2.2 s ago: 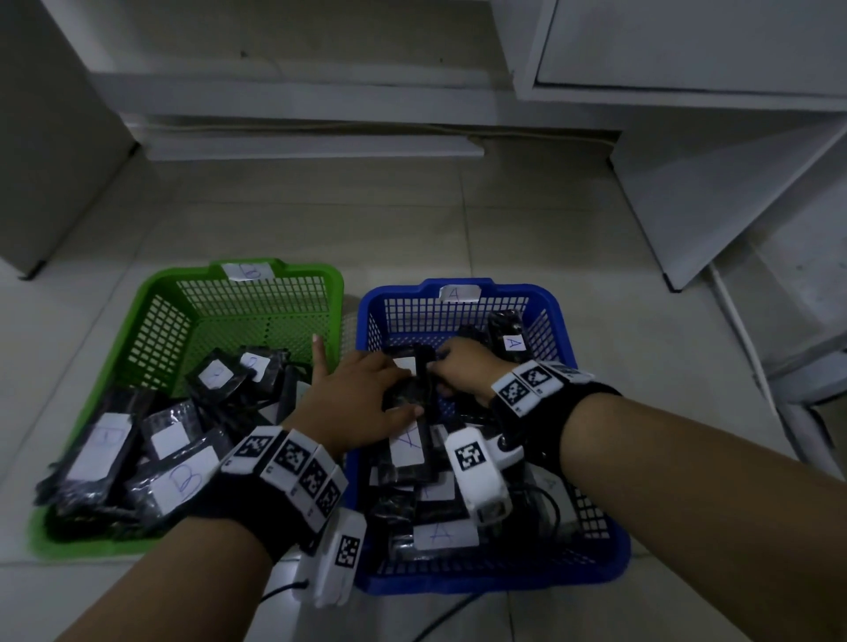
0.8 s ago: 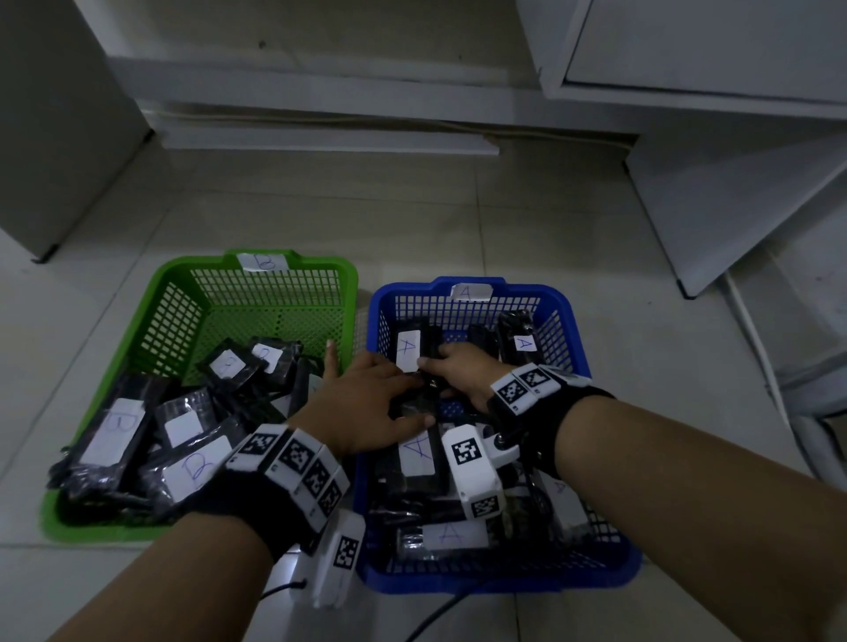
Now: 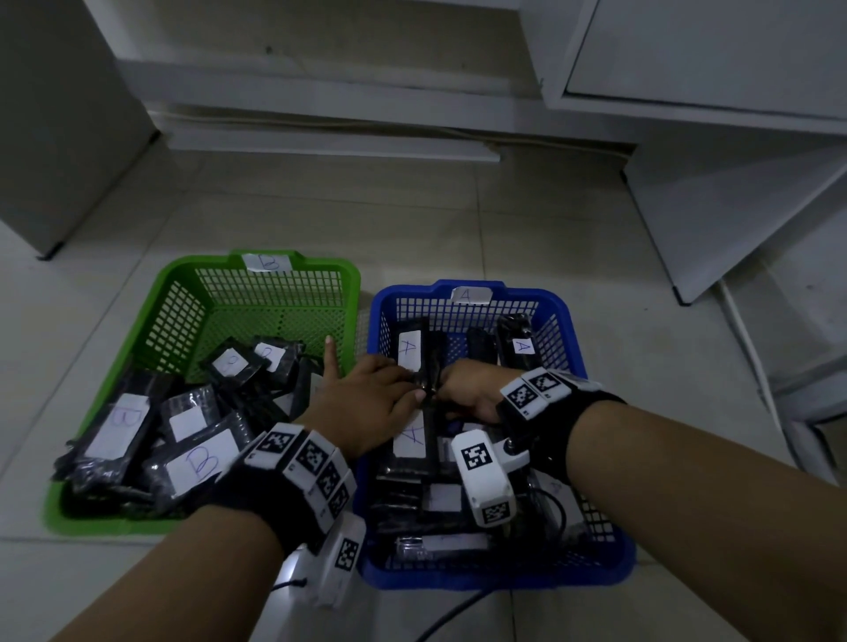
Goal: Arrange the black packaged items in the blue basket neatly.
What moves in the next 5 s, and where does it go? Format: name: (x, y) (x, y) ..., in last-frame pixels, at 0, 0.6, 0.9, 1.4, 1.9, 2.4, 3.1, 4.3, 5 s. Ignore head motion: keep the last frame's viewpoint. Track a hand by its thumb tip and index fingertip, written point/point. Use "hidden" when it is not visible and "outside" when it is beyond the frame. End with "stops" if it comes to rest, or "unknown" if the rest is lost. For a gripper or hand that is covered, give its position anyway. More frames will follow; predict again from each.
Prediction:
black package with long A label: (410, 434) hidden hidden hidden hidden hidden (434, 404) (461, 348) (445, 355)
black package with small square A label: (520, 343) (520, 343) (520, 343) (504, 321) (451, 355) (456, 358) (456, 358) hidden hidden
left hand: (422, 391)/(425, 386) (431, 385)/(423, 379) (430, 389)/(420, 386) (431, 383)/(428, 378) (428, 390)/(428, 377) (433, 394)/(428, 376) (427, 422)/(431, 391) (413, 372)/(429, 344) (410, 398)/(431, 373)
right hand: (432, 403)/(425, 407) (457, 394)/(466, 412) (445, 374)/(438, 369) (477, 365)/(477, 332) (447, 381)/(452, 346) (506, 390)/(498, 373) (443, 418)/(471, 413) (473, 379)/(459, 351) (461, 387)/(449, 371)

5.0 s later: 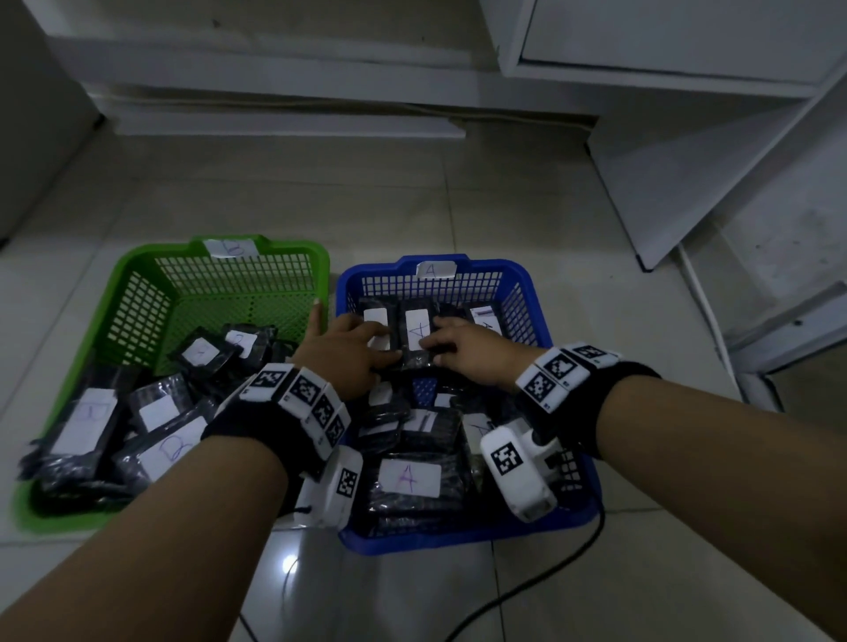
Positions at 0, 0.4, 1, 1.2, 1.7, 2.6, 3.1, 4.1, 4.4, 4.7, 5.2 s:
black package with pink A label: (410, 478) (410, 478) (410, 478) (410, 478) (417, 471) (416, 490) stops
small shiny black package with A label: hidden (426, 428) (426, 427) (422, 428) (425, 421) (424, 436) (421, 410) (421, 444) (476, 377) stops
black package with narrow A label: hidden hidden hidden hidden hidden hidden hidden (407, 358) (420, 349) (417, 375) (407, 384)
slim black package with A label: (475, 434) (475, 434) (475, 434) (504, 430) (483, 462) stops
left hand: (386, 374)/(406, 349) (415, 439)/(419, 405) (424, 461)/(438, 400) (424, 462)/(431, 406) (427, 458)/(426, 416) (426, 478)/(422, 427) (438, 432)/(407, 430) (391, 363)/(410, 333) (396, 360)/(413, 335) (394, 396)/(406, 372) (392, 415)/(407, 376)
right hand: (436, 361)/(424, 346) (459, 415)/(470, 410) (455, 401)/(470, 401) (477, 383)/(483, 385) (449, 394)/(456, 398) (451, 386)/(456, 377) (444, 403)/(446, 399) (443, 458)/(449, 431) (495, 357)/(486, 348) (518, 352)/(494, 350) (502, 380)/(493, 354)

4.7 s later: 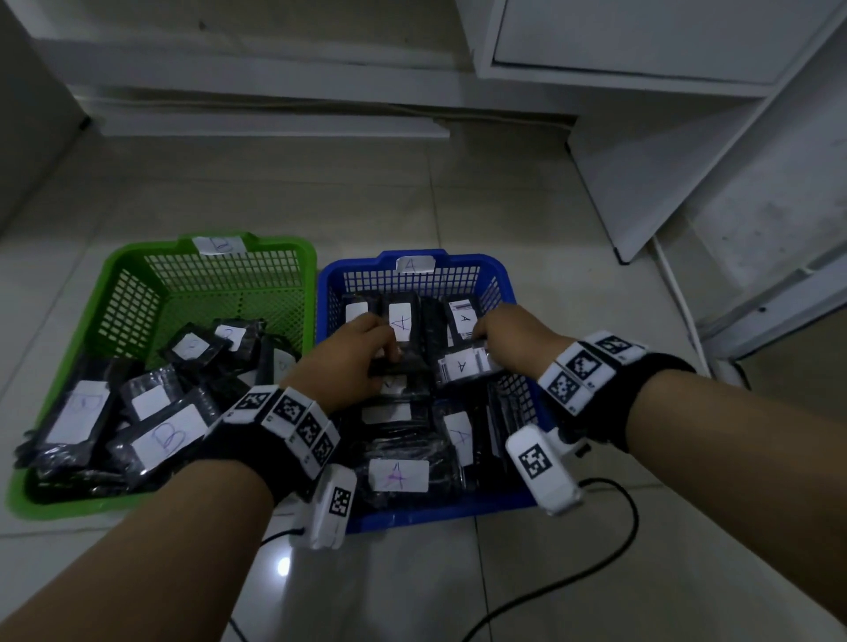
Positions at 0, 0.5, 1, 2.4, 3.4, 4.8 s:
black package with narrow A label: (401, 363) (392, 372) (397, 373) (388, 370) (391, 368) (382, 368)
black package with A label: hidden hidden hidden (470, 357) (458, 374) (472, 358)
slim black package with A label: (458, 438) (458, 438) (458, 438) (458, 438) (458, 438) (477, 454)
left hand: (379, 383)/(391, 361) (378, 402)/(392, 364) (385, 399)/(410, 347) (383, 398)/(398, 344) (390, 392)/(401, 343) (445, 444)/(426, 447)
right hand: (498, 340)/(476, 339) (484, 368)/(475, 343) (473, 366)/(464, 343) (470, 324)/(465, 326) (466, 389)/(443, 361) (479, 464)/(483, 427)

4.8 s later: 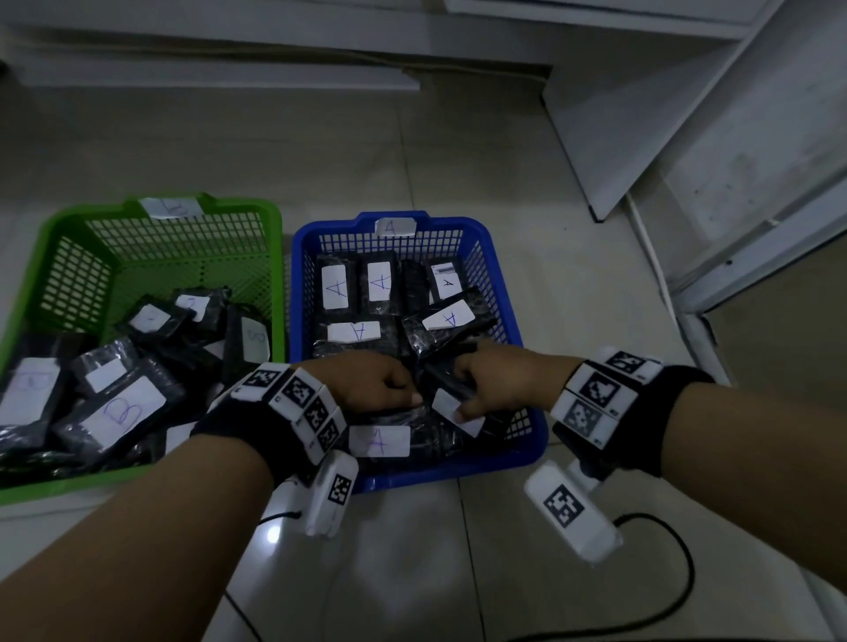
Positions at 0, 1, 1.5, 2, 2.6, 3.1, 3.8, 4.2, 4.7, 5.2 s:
black package with pink A label: (381, 441) (381, 441) (381, 441) (381, 441) (381, 441) (381, 441) (383, 436) (405, 396) (385, 352) (444, 348)
black package with faint lettered label: hidden (497, 349) (477, 396) (482, 399) (479, 387) (497, 396) (478, 401) stops
left hand: (425, 404)/(406, 409) (437, 400)/(438, 395) (447, 396)/(432, 398) (447, 396)/(417, 407) (431, 386)/(432, 388) (431, 389)/(446, 385) (346, 388)/(364, 383) (353, 359)/(362, 361) (359, 373)/(353, 328) (364, 396)/(380, 384)
right hand: (459, 423)/(463, 387) (496, 326)/(478, 314) (498, 402)/(488, 404) (465, 398)/(473, 357) (480, 346)/(470, 332) (488, 393)/(477, 353) (406, 457)/(401, 410) (423, 423)/(412, 389) (403, 362)/(404, 357) (460, 353)/(451, 339)

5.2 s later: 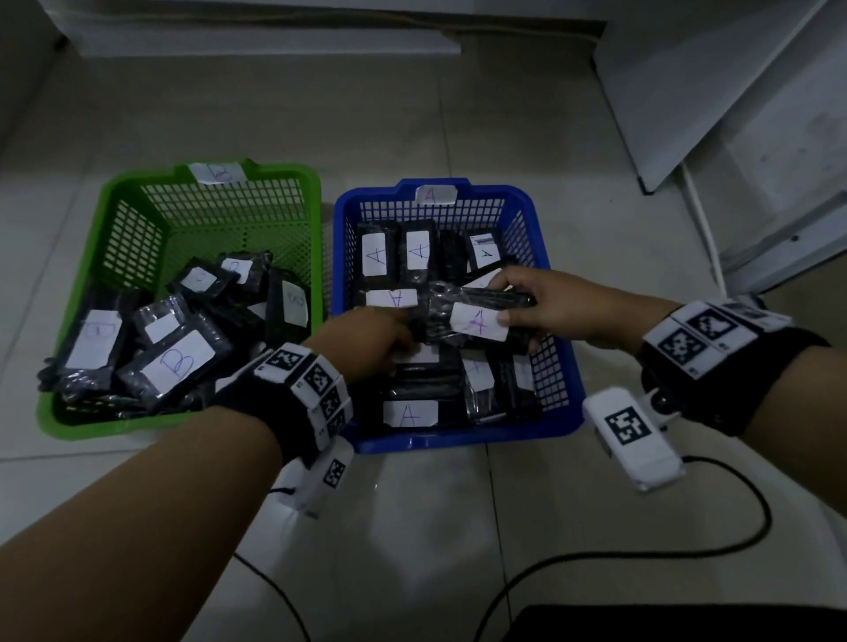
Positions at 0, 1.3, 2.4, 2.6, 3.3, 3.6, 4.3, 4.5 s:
black package with pink A label: (478, 319) (491, 295) (414, 403) (413, 357) (416, 355) (416, 356) (416, 356) (422, 362)
small shiny black package with A label: hidden hidden hidden hidden hidden (462, 301) (482, 299) (482, 299)
left hand: (398, 361)/(414, 352) (415, 405)/(417, 383) (378, 356)/(398, 356) (376, 322)/(399, 314) (404, 354)/(424, 310) (406, 352)/(425, 309) (409, 360)/(455, 322) (418, 369)/(460, 345)
right hand: (496, 322)/(487, 308) (516, 301)/(510, 296) (436, 398)/(426, 374) (437, 352)/(429, 336) (497, 310)/(480, 266) (473, 300)/(494, 234) (484, 370)/(477, 316) (484, 370)/(475, 318)

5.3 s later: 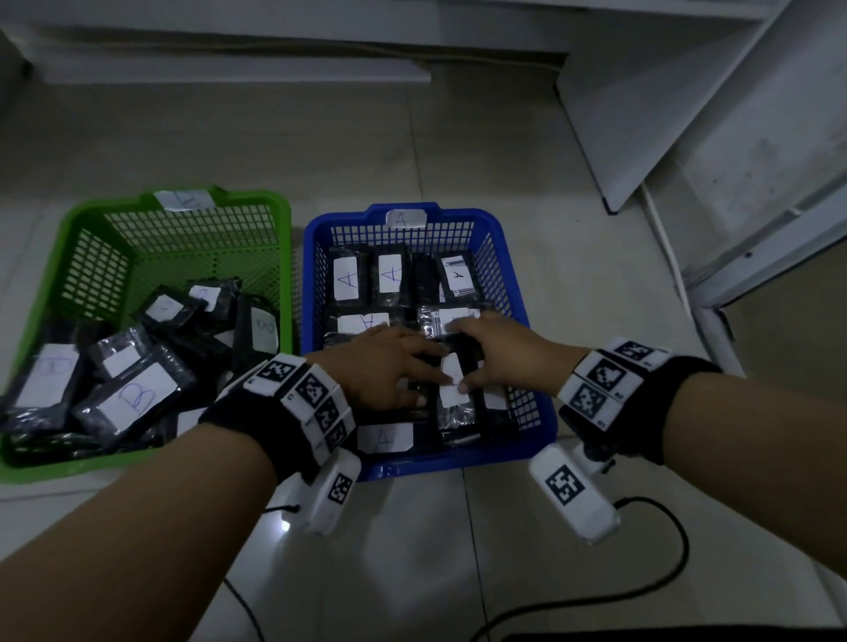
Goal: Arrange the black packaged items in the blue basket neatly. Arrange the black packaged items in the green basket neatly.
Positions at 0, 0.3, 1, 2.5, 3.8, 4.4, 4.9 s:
black package with pink A label: (404, 393) (386, 386) (386, 386) hidden hidden hidden hidden
black package with narrow A label: (365, 323) (392, 334) (384, 314) hidden hidden hidden hidden
black package with B label: hidden hidden hidden (155, 257) (184, 255) stops
black package with B label: hidden hidden hidden hidden (245, 304) (229, 246) (234, 252)
left hand: (424, 396)/(451, 367) (380, 376)/(398, 318) (359, 353)/(380, 315) (119, 245)/(143, 242) (165, 287)/(186, 275) (161, 268)/(184, 260) (166, 277)/(198, 263)
right hand: (460, 390)/(451, 337) (463, 403)/(453, 353) (444, 336)/(438, 312) (193, 259)/(195, 237) (258, 313)/(243, 308) (236, 223)/(258, 211) (253, 258)/(246, 226)

